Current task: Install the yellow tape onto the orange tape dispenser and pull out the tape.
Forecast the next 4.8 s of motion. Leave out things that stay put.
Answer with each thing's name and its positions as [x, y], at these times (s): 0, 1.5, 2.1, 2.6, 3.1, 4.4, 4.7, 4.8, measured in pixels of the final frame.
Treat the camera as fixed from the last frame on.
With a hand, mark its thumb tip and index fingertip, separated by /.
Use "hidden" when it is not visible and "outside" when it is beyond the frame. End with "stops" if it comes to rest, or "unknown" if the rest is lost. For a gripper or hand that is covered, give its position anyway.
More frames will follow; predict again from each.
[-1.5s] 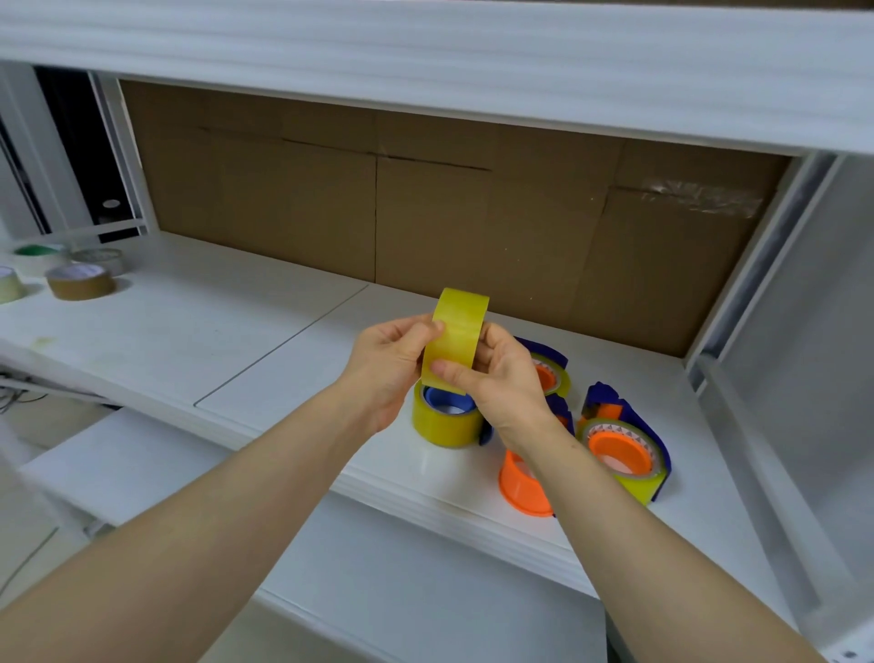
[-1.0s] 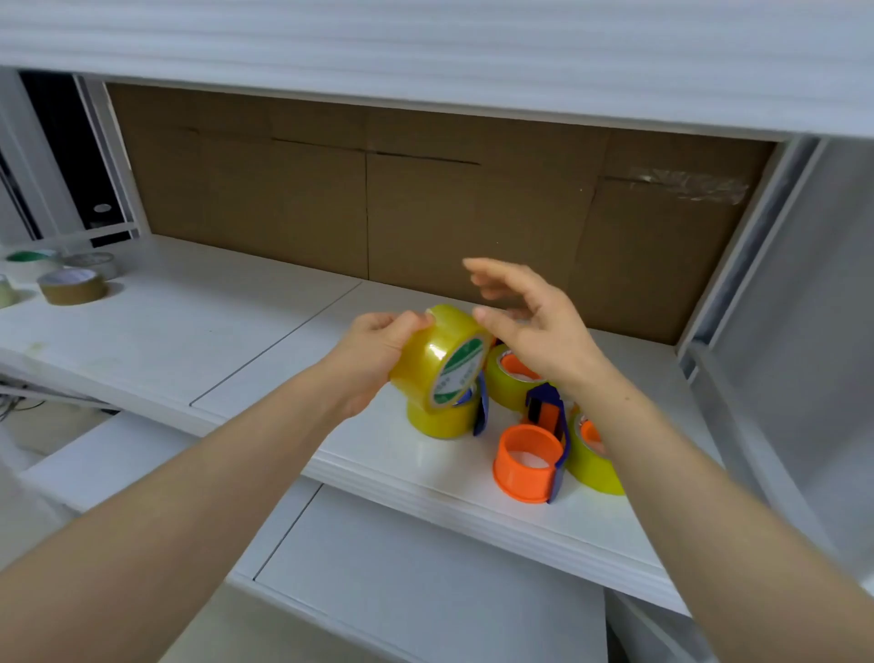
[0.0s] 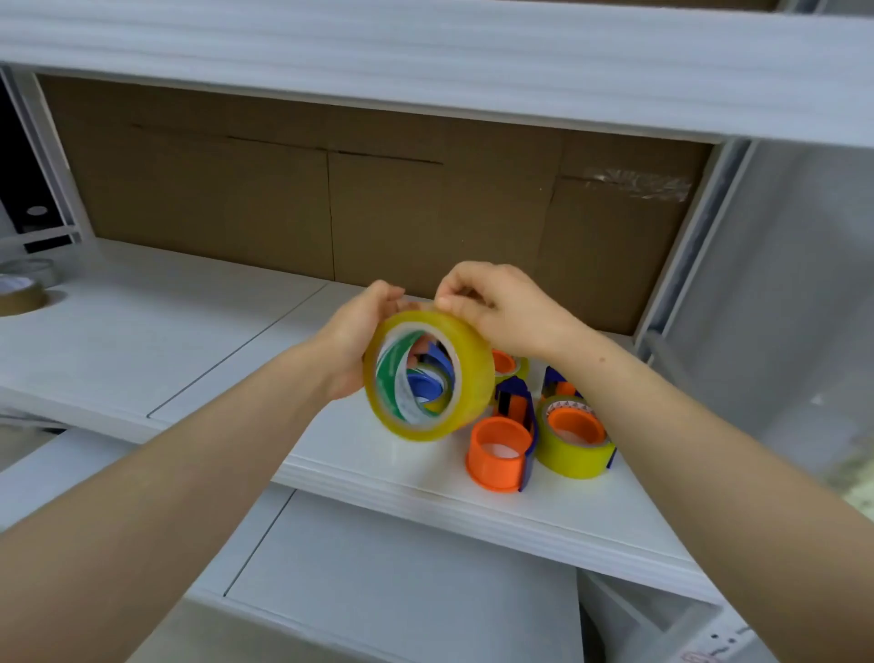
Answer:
yellow tape roll: [427, 375] [484, 369] [498, 374] [565, 371] [537, 410] [491, 465] [501, 444] [505, 433]
orange and navy tape dispenser: [503, 444] [503, 444] [503, 444] [507, 443] [494, 452] [503, 445] [512, 423] [515, 407]
left hand: [407, 294]/[424, 320] [509, 355]/[478, 311] [506, 370]/[470, 301] [509, 468]/[478, 392] [497, 477]/[480, 403] [480, 510]/[504, 449] [505, 479]/[512, 452] [509, 450]/[517, 435]
right hand: [439, 293]/[435, 301] [512, 312]/[514, 312] [513, 324]/[499, 334] [547, 329]/[563, 363] [540, 367]/[529, 384] [544, 461]/[528, 417] [548, 441]/[536, 406] [548, 421]/[531, 385]

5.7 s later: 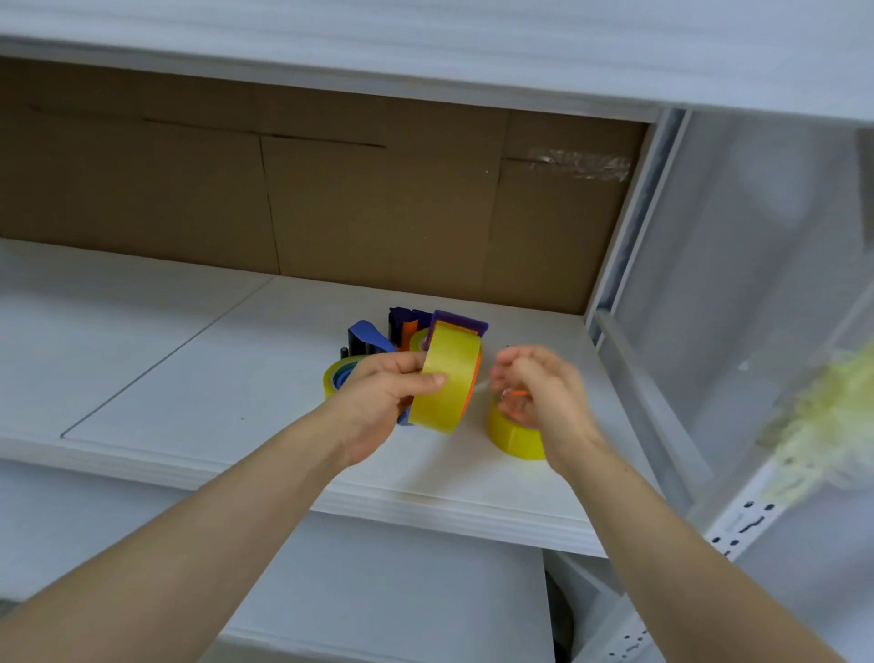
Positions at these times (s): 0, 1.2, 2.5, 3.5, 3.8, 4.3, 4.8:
yellow tape roll: [447, 376] [452, 362] [438, 364] [448, 389] [460, 382] [465, 374] [450, 394]
orange and navy tape dispenser: [457, 358] [437, 389] [434, 318] [450, 338] [452, 330] [462, 326] [455, 349]
left hand: [448, 381]/[462, 366] [432, 319]/[448, 335] [453, 384]/[463, 347] [469, 384]/[479, 369] [490, 387]/[488, 358] [490, 359]/[492, 357] [501, 337]/[468, 372]
right hand: [498, 375]/[490, 358] [469, 317]/[452, 347] [474, 332]/[464, 308] [460, 350]/[458, 329] [462, 309]/[478, 313] [488, 281]/[501, 287] [486, 288]/[502, 297]

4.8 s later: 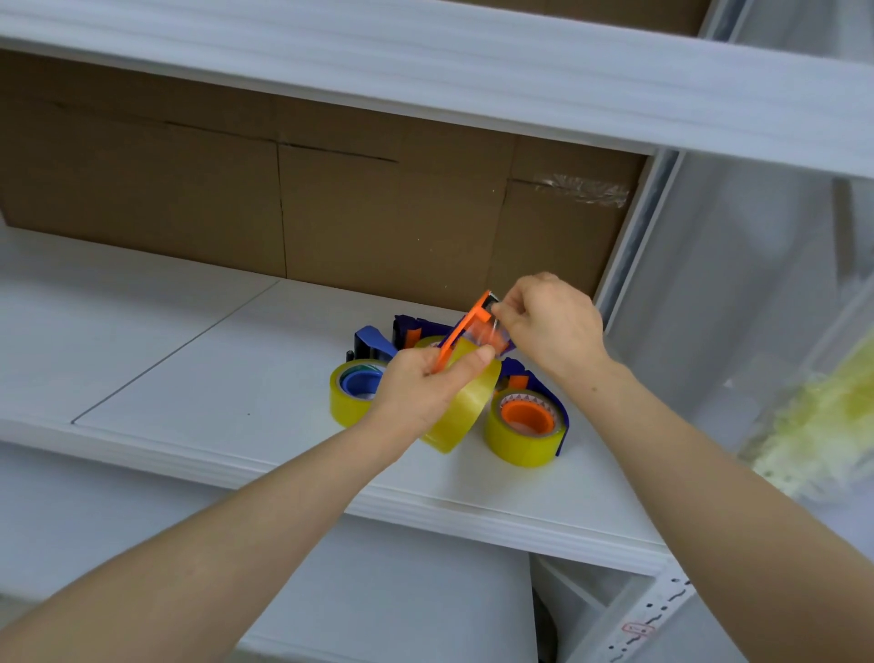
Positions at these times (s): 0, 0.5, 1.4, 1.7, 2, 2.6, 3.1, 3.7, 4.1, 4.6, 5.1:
yellow tape roll: [459, 396] [448, 397] [437, 408] [442, 407] [444, 407] [452, 413] [458, 399] [458, 380] [475, 333] [455, 460] [468, 450]
orange and navy tape dispenser: [468, 353] [472, 353] [467, 367] [473, 365] [476, 363] [487, 370] [489, 360] [483, 342] [479, 297] [457, 430] [469, 424]
left hand: [511, 344]/[475, 378] [487, 368]/[484, 378] [479, 373]/[469, 389] [487, 376]/[478, 393] [489, 366]/[476, 384] [492, 354]/[488, 386] [480, 349]/[478, 373] [461, 319]/[461, 355] [448, 281]/[496, 300] [453, 409]/[422, 434] [435, 422]/[431, 409]
right hand: [494, 300]/[508, 310] [496, 286]/[503, 298] [499, 327]/[490, 295] [504, 328]/[501, 305] [517, 334]/[510, 327] [540, 280]/[549, 303] [525, 342]/[515, 337] [501, 333]/[485, 319] [491, 325]/[495, 325] [489, 435]/[502, 406] [477, 408]/[518, 387]

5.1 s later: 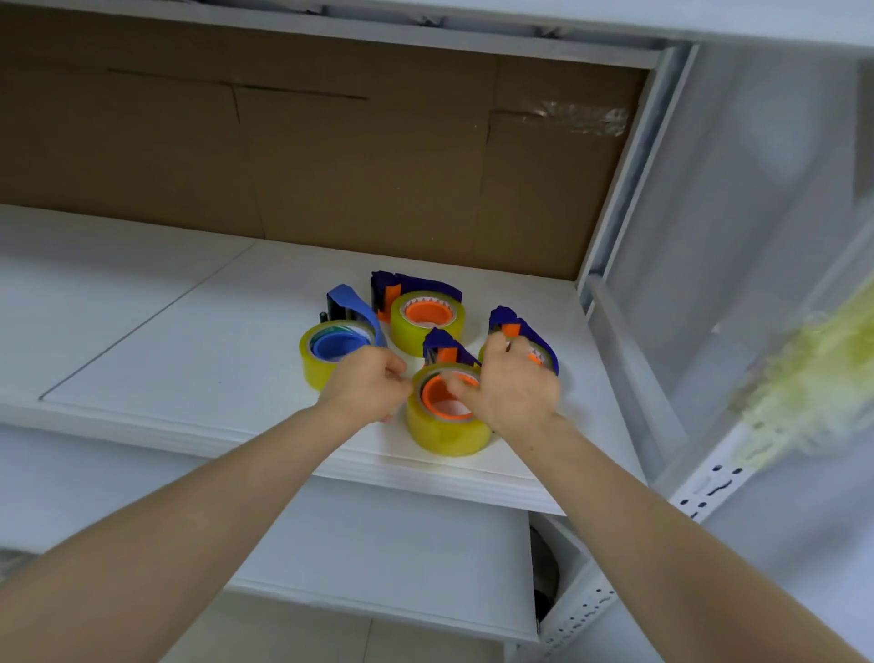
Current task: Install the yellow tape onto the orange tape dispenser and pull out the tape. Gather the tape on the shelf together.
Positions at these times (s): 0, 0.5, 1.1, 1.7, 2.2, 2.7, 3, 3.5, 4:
yellow tape roll: [448, 409] [479, 403] stops
orange and navy tape dispenser: [448, 383] [469, 378] stops
pale yellow tape roll: hidden outside outside outside outside outside [110, 308] [250, 345] [349, 345]
white tape roll with green core: hidden outside outside outside outside outside [106, 258] [258, 292] [365, 298]
brown tape roll: hidden outside outside outside outside [8, 289] [154, 355] [288, 397] [392, 389]
clear tape roll: hidden outside outside outside outside [21, 234] [165, 286] [282, 332] [379, 332]
blue dispenser with yellow tape: [339, 344] [339, 344] [339, 344] [339, 344] [339, 344] [339, 344] [339, 344] [339, 344] [432, 324]
left hand: [406, 383]/[404, 369] [170, 347]/[167, 311] outside outside outside outside [93, 269]/[110, 267] [249, 307]/[254, 306] [358, 312]/[370, 309]
right hand: [450, 366]/[495, 342] [252, 340]/[262, 307] outside outside outside outside/[7, 248] [144, 314]/[159, 302] [283, 355]/[291, 347] [384, 352]/[390, 344]

